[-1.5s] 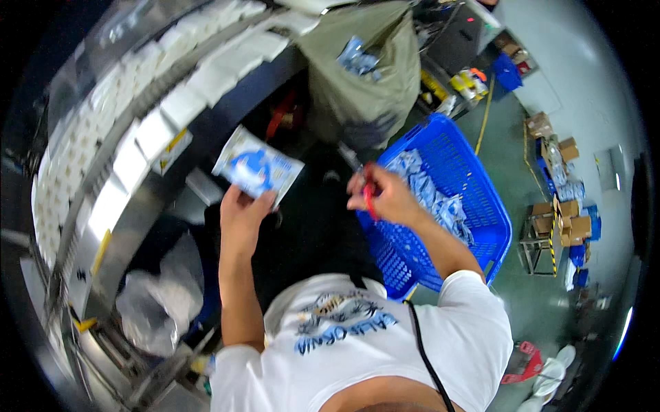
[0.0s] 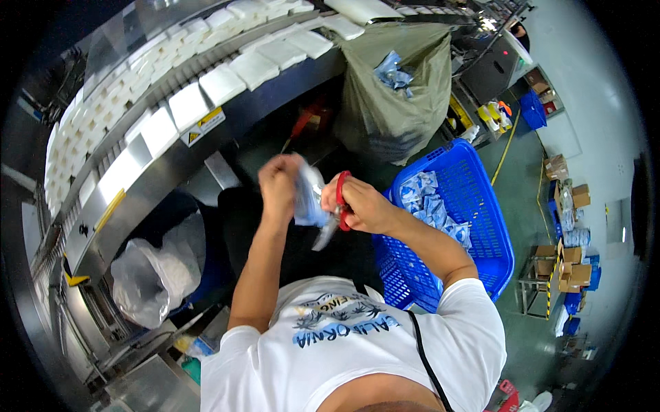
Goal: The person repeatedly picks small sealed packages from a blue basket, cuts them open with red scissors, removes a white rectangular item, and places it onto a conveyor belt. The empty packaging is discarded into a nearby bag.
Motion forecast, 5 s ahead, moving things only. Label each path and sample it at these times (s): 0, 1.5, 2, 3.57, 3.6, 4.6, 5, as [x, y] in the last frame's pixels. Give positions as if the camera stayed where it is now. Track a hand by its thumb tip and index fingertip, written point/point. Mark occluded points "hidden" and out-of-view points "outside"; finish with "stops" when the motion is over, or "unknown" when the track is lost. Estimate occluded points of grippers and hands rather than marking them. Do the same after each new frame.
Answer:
red-handled scissors: [336, 211] [371, 150] [368, 152] hidden hidden [442, 128] [458, 181]
blue dolphin-print packet: [308, 196] [301, 216] [286, 230] [379, 87] [379, 87] hidden hidden
white folded wipe: hidden [330, 178] [329, 178] [289, 187] [287, 189] [146, 96] hidden
left hand: [290, 156]/[294, 161] [327, 184]/[328, 164] [317, 199]/[304, 173] [286, 193]/[274, 189] [285, 194]/[273, 190] [134, 101]/[132, 112] [120, 115]/[122, 114]
right hand: [341, 219]/[339, 209] [354, 155]/[352, 157] [341, 178]/[351, 164] [378, 91]/[383, 96] [379, 98]/[384, 102] [435, 122]/[432, 122] [448, 184]/[450, 192]

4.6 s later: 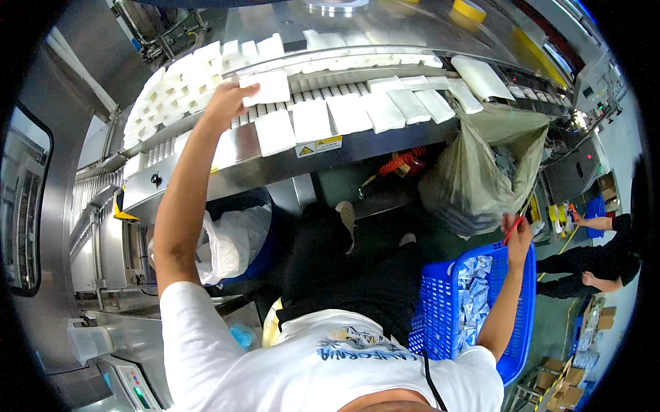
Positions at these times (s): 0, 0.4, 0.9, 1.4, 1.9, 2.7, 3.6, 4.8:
red-handled scissors: [516, 222] [509, 274] [463, 298] [468, 277] [483, 272] [419, 284] [423, 258] [478, 226]
blue dolphin-print packet: hidden hidden hidden hidden [456, 243] [385, 208] [391, 267] [366, 263]
left hand: [253, 87]/[246, 96] [236, 94]/[236, 94] [299, 200]/[296, 200] [359, 237]/[355, 235] [451, 275]/[453, 253] [385, 224]/[387, 215] [393, 252]/[390, 249] [379, 227]/[384, 212]
right hand: [511, 215]/[509, 214] [500, 274]/[498, 281] [460, 297]/[460, 301] [466, 273]/[466, 275] [461, 273]/[466, 262] [409, 291]/[410, 299] [408, 266]/[420, 262] [457, 228]/[461, 225]

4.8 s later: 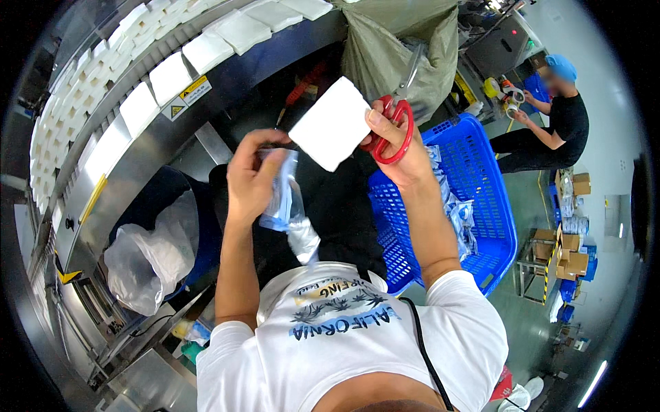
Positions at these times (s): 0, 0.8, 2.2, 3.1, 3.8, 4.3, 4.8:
red-handled scissors: [398, 106] [402, 127] [403, 106] [357, 130] [309, 185] [459, 39] [456, 102]
blue dolphin-print packet: [283, 198] [287, 205] [281, 222] [270, 229] [292, 191] [430, 26] hidden
white folded wipe: [332, 124] [333, 147] [341, 139] [309, 158] [277, 106] [222, 155] [93, 149]
left hand: [280, 152]/[279, 132] [319, 159]/[317, 144] [291, 143]/[326, 153] [295, 161]/[297, 156] [263, 116]/[263, 116] [202, 165]/[202, 159] [66, 154]/[75, 145]
right hand: [371, 116]/[377, 112] [363, 157]/[373, 120] [358, 136]/[374, 113] [334, 156]/[336, 147] [295, 206]/[304, 181] [451, 37]/[456, 46] [449, 91]/[444, 93]

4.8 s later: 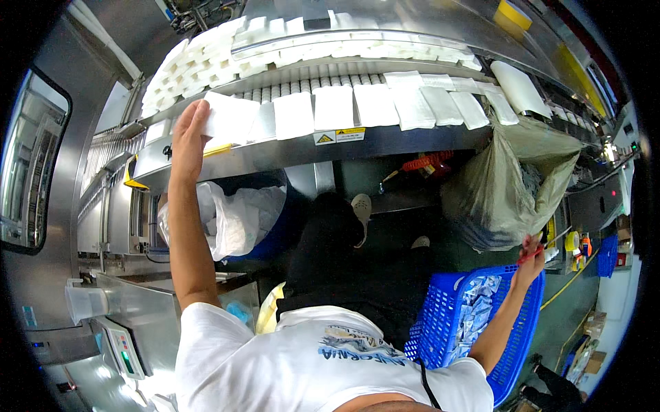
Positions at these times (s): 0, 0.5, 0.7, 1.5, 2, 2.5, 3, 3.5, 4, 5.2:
red-handled scissors: [536, 250] [523, 304] [516, 312] [469, 302] [483, 299] [502, 317] [465, 291] [469, 294] [470, 293] [460, 292]
white folded wipe: [231, 117] [250, 110] [257, 110] hidden hidden hidden hidden hidden hidden hidden
blue dolphin-print packet: hidden hidden hidden hidden hidden [479, 295] [434, 285] [431, 290] [433, 294] [417, 292]
left hand: [204, 105]/[215, 101] [253, 89]/[252, 100] [257, 97]/[252, 109] [270, 149]/[264, 142] [351, 215]/[351, 212] [464, 302]/[481, 283] [420, 281]/[434, 272] [415, 296]/[436, 278] [420, 283]/[432, 279] [400, 285]/[407, 278]
right hand: [536, 238]/[532, 237] [522, 294]/[517, 292] [514, 303]/[511, 301] [469, 298]/[468, 302] [476, 288]/[479, 294] [480, 308]/[497, 307] [442, 297]/[452, 289] [438, 299]/[448, 295] [436, 303]/[449, 298] [429, 304]/[444, 287]

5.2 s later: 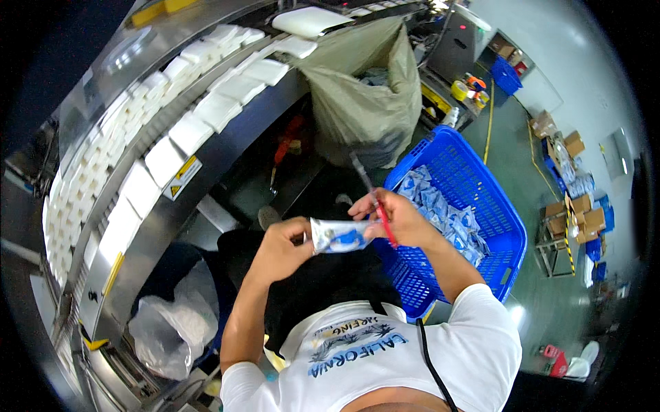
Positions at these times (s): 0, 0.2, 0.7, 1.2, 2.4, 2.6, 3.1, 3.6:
red-handled scissors: [376, 203] [377, 199] [425, 136] hidden hidden hidden [421, 159] [348, 177]
blue dolphin-print packet: [341, 236] [337, 221] [387, 134] [411, 57] hidden hidden hidden hidden
white folded wipe: hidden hidden [262, 214] [160, 331] hidden hidden hidden hidden
blue dolphin-print packet: hidden hidden hidden hidden hidden hidden [387, 184] [309, 216]
left hand: [322, 243]/[323, 233] [308, 230]/[313, 221] [238, 233]/[244, 230] [168, 345]/[169, 342] [196, 271]/[194, 268] [212, 254]/[211, 253] [384, 220]/[363, 184] [290, 229]/[283, 205]
right hand: [359, 235]/[360, 212] [357, 233]/[358, 208] [406, 146]/[403, 138] [413, 70]/[410, 71] [398, 231]/[400, 236] [403, 232]/[409, 234] [401, 168]/[403, 167] [330, 211]/[342, 197]

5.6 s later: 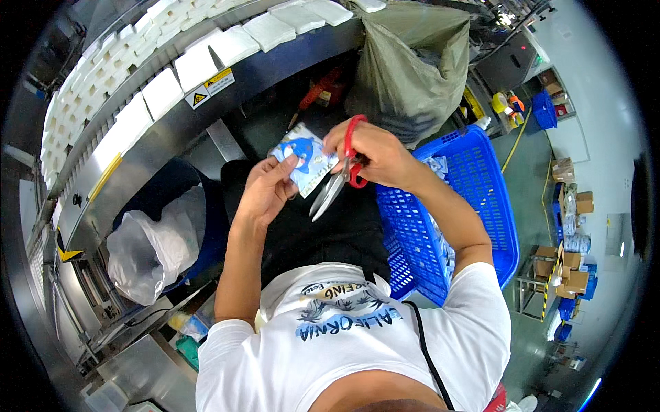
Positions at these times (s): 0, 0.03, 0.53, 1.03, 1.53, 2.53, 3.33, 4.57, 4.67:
red-handled scissors: [343, 173] [343, 174] [350, 147] [322, 186] [379, 156] [416, 122] [373, 108] [372, 146] [372, 147]
blue dolphin-print packet: [304, 159] [305, 161] [321, 181] [313, 188] [284, 163] [298, 171] [299, 192] [103, 151] [108, 154]
white folded wipe: hidden hidden hidden hidden [296, 157] [351, 134] [337, 146] [114, 107] [122, 113]
left hand: [287, 154]/[298, 158] [290, 156]/[301, 161] [319, 166]/[316, 163] [300, 145]/[305, 152] [263, 130]/[268, 135] [270, 144]/[273, 148] [329, 157]/[326, 143] [98, 118]/[100, 129] [103, 121]/[102, 135]
right hand: [344, 169]/[349, 154] [342, 167]/[344, 155] [332, 173]/[340, 159] [324, 199]/[330, 185] [357, 174]/[360, 142] [380, 132]/[396, 126] [357, 132]/[357, 119] [350, 155]/[352, 155] [352, 157]/[354, 156]

